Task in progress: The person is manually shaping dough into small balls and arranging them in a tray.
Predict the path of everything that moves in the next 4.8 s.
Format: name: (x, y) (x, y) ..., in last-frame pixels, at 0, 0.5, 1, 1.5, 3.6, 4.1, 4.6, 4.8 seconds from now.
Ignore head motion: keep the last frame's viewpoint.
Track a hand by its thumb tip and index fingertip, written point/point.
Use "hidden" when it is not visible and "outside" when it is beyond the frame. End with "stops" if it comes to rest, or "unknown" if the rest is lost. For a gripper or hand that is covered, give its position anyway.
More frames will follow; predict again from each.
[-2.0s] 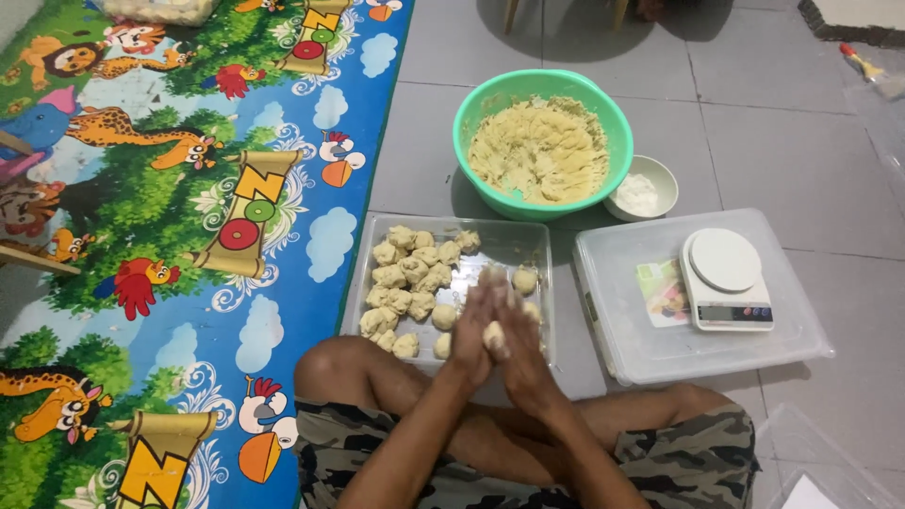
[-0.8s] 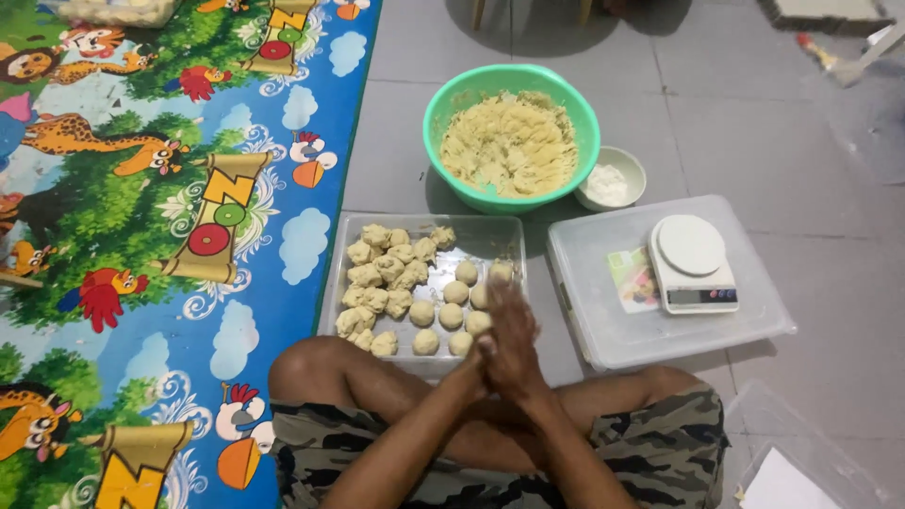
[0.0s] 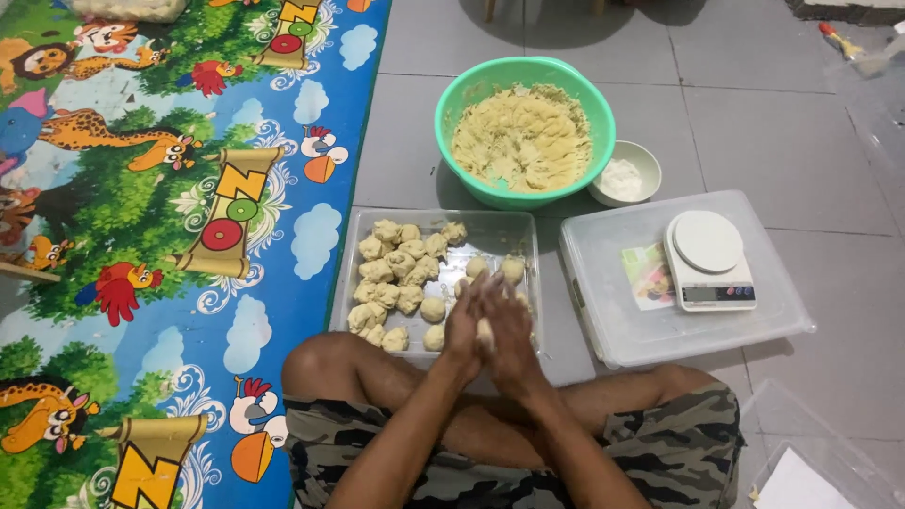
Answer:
smooth dough ball: (485, 332) (499, 323) (495, 325) (483, 331) hidden (479, 350) hidden hidden
left hand: (466, 288)/(489, 278) (478, 284)/(503, 278) (464, 281)/(502, 277) (463, 285)/(494, 276) (452, 291)/(504, 269) (470, 285)/(501, 272) (508, 312)/(533, 297) (459, 286)/(515, 276)
right hand: (480, 330)/(484, 290) (479, 347)/(478, 298) (469, 356)/(475, 299) (471, 341)/(475, 288) (457, 346)/(453, 290) (464, 352)/(463, 297) (481, 308)/(484, 251) (452, 372)/(444, 304)

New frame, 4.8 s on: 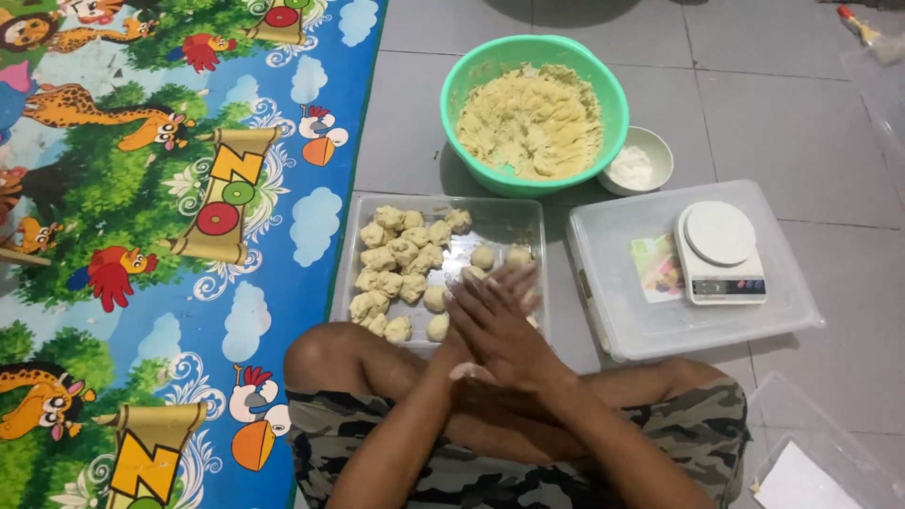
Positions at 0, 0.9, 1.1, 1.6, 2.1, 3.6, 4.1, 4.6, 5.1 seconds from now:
left hand: (465, 276)/(523, 269) (495, 266)/(523, 268) (514, 273)/(536, 288) (477, 280)/(515, 266) (471, 262)/(525, 264) (538, 311)/(559, 295) (539, 326)/(558, 327) (533, 321)/(561, 312) (540, 321)/(569, 319)
right hand: (455, 364)/(448, 294) (480, 339)/(487, 272) (470, 344)/(471, 281) (470, 381)/(458, 306) (477, 373)/(480, 301) (518, 342)/(521, 306) (536, 326)/(552, 274) (530, 325)/(545, 279) (534, 331)/(545, 282)

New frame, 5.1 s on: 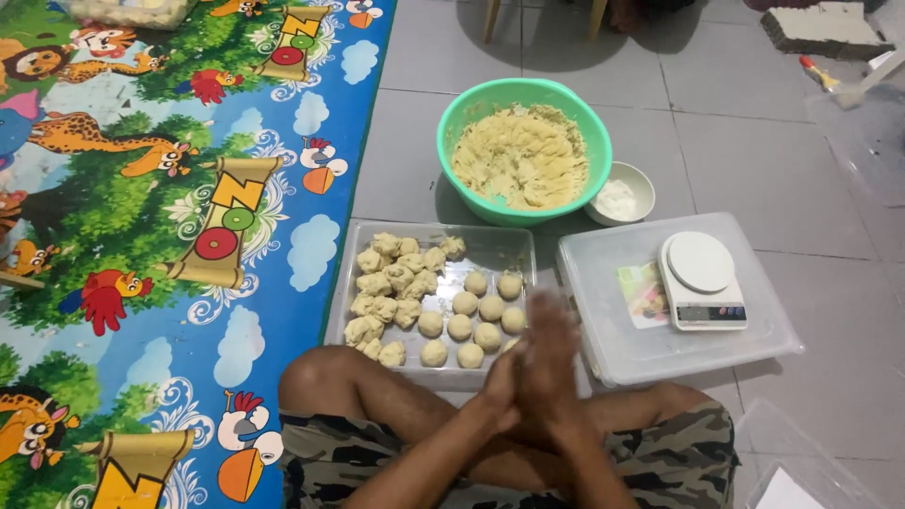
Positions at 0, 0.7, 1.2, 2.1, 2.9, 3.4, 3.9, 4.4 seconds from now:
left hand: (527, 336)/(555, 333) (498, 305)/(526, 296) (510, 318)/(535, 317) (498, 320)/(521, 320) (490, 308)/(525, 303) (504, 321)/(526, 296) (491, 311)/(524, 305) (468, 293)/(499, 281)
right hand: (521, 344)/(530, 297) (498, 338)/(511, 301) (505, 331)/(531, 288) (480, 341)/(499, 279) (494, 338)/(514, 276) (485, 356)/(491, 296) (468, 413)/(476, 340) (468, 382)/(471, 322)

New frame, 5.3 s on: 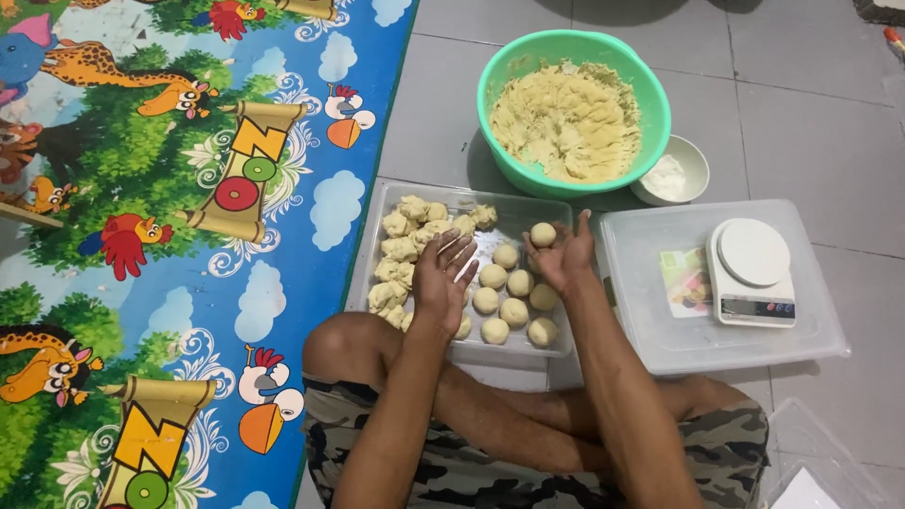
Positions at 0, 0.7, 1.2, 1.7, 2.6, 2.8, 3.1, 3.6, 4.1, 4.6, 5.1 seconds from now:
smooth dough ball: (543, 235) hidden hidden hidden (521, 230) stops
rough dough lump: (484, 216) (484, 216) (484, 216) (493, 225) (532, 232) (566, 270) (589, 311) (565, 304) (572, 320) (588, 306) (560, 289)
left hand: (439, 238)/(454, 231) (428, 235)/(445, 231) (432, 236)/(447, 231) (439, 239)/(451, 235) (443, 238)/(455, 233) (450, 240)/(463, 235) (481, 255)/(494, 251) (511, 272)/(519, 273) (514, 274)/(518, 270) (514, 276)/(519, 271) (527, 275)/(533, 278)
right hand: (589, 208)/(557, 220) (481, 241)/(478, 208) (486, 233)/(486, 228) (486, 238)/(487, 229) (536, 210)/(532, 213) (568, 234)/(563, 244) (613, 269)/(595, 309) (572, 276)/(554, 292) (574, 283)/(562, 306) (591, 279)/(577, 293) (551, 298)/(564, 260)

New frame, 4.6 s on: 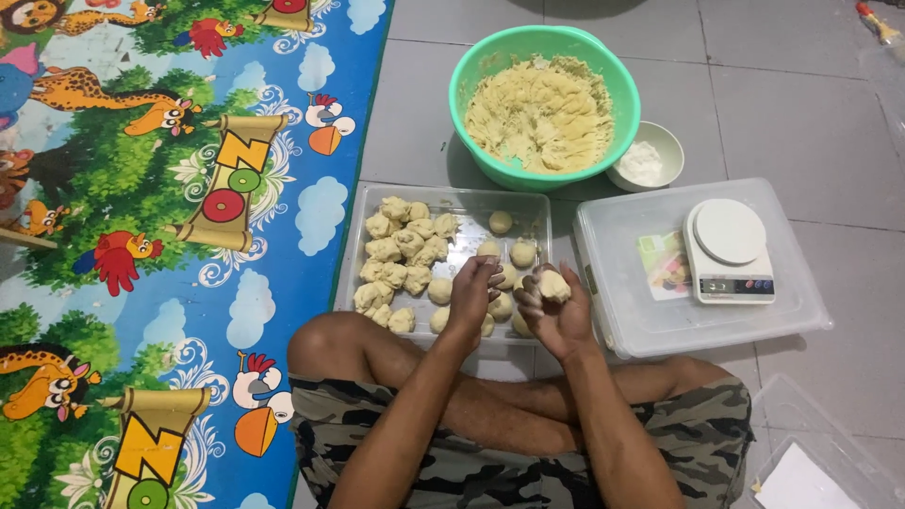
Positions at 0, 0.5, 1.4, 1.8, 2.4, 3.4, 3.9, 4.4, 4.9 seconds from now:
rough dough lump: (554, 287) (528, 273) (509, 272) (505, 270) (514, 276) (463, 272) (528, 309) (487, 293) (531, 300)
left hand: (490, 264)/(495, 260) (502, 263)/(510, 266) (486, 252)/(504, 241) (509, 270)/(503, 255) (510, 270)/(503, 260) (476, 256)/(482, 277) (533, 283)/(518, 243) (475, 252)/(486, 266) (547, 305)/(540, 277)
right hand: (564, 263)/(551, 278) (525, 283)/(537, 246) (512, 287)/(515, 261) (508, 297)/(521, 251) (521, 285)/(525, 258) (523, 282)/(516, 249) (529, 262)/(524, 290) (501, 295)/(509, 257) (554, 271)/(515, 279)

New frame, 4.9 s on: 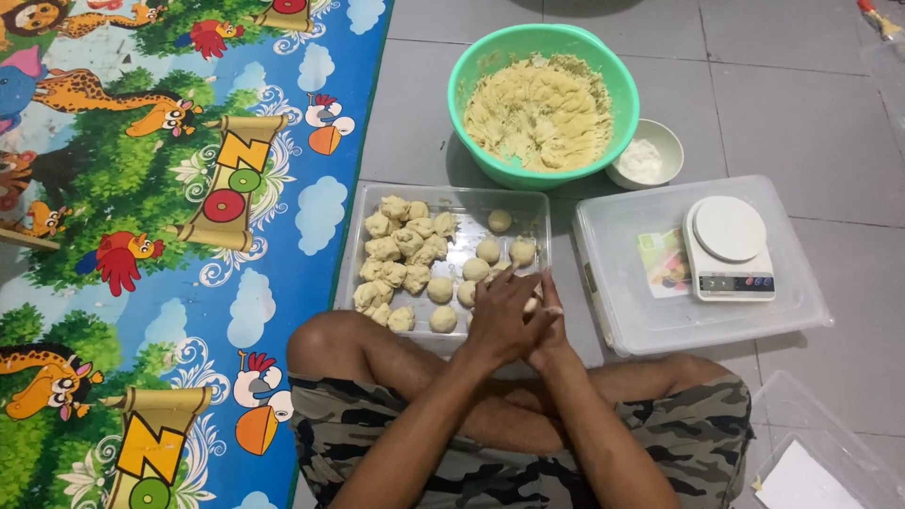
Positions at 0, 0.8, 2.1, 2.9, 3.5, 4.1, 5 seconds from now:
rough dough lump: (532, 301) (497, 290) (476, 283) (557, 291) (524, 303) (513, 298) (524, 316)
left hand: (548, 306)/(541, 278) (493, 260)/(500, 276) (479, 252)/(485, 274) (505, 266)/(509, 269) (544, 304)/(529, 298) (501, 268)/(515, 280) (516, 273)/(502, 250)
right hand: (555, 272)/(516, 280) (498, 303)/(518, 254) (514, 293)/(514, 252) (544, 272)/(529, 278) (540, 277)/(509, 278) (537, 279)/(520, 263) (522, 274)/(514, 297)

